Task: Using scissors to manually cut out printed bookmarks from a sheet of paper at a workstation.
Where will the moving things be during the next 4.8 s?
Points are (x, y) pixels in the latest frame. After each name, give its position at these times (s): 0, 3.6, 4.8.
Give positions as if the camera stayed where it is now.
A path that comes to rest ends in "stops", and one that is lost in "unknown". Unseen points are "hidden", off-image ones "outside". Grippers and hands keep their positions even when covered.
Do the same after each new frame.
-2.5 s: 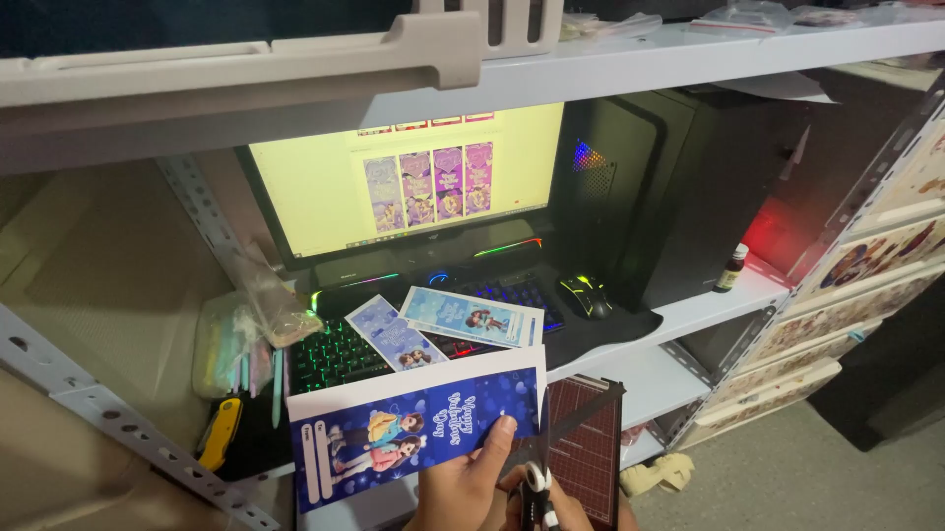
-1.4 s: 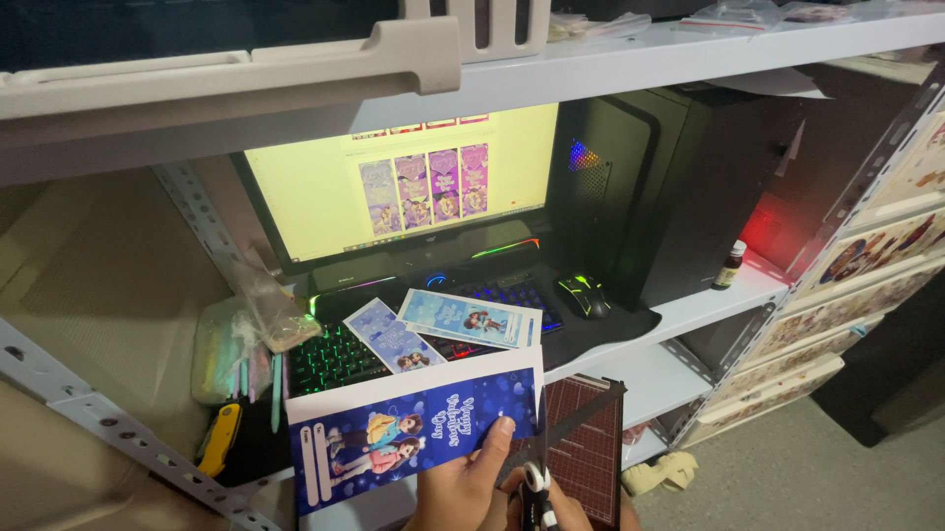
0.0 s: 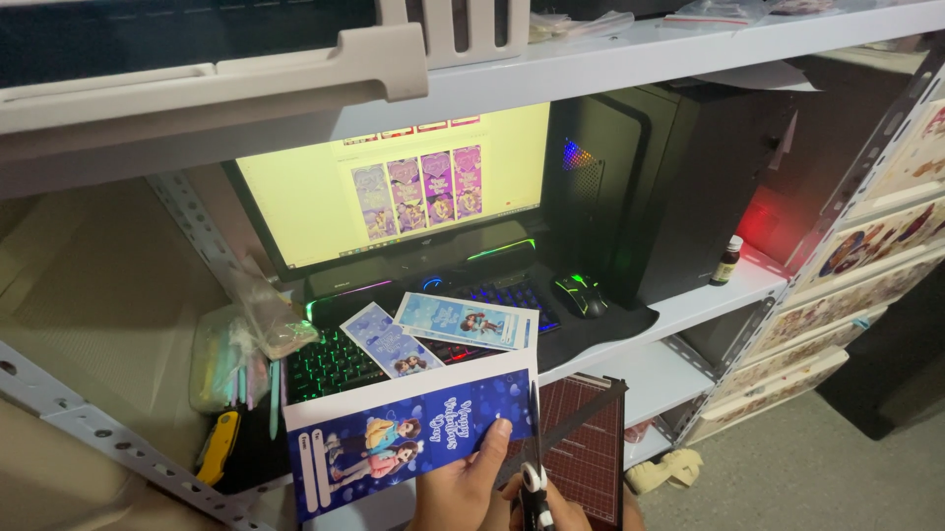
dark blue printed bookmark: (411, 435) (467, 343) (467, 346)

